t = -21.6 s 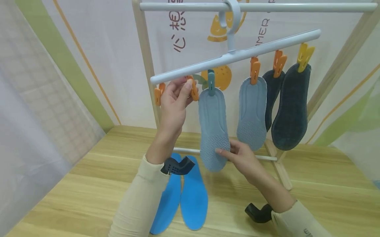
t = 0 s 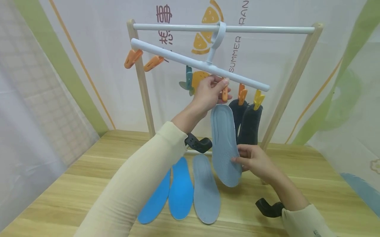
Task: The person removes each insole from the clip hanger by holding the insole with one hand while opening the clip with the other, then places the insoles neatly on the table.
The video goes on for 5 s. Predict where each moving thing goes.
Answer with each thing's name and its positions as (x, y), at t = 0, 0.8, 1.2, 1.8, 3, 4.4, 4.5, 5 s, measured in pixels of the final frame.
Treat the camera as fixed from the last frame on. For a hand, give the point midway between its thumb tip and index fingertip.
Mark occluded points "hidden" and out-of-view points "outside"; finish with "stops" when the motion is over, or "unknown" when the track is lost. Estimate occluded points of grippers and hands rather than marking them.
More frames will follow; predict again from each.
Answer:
grey insole: (226, 145) (226, 178) (228, 184) (232, 186) (228, 192) stops
right hand: (227, 156) (229, 182) (228, 186) (235, 190) (231, 194) (237, 156) (238, 155) (240, 151)

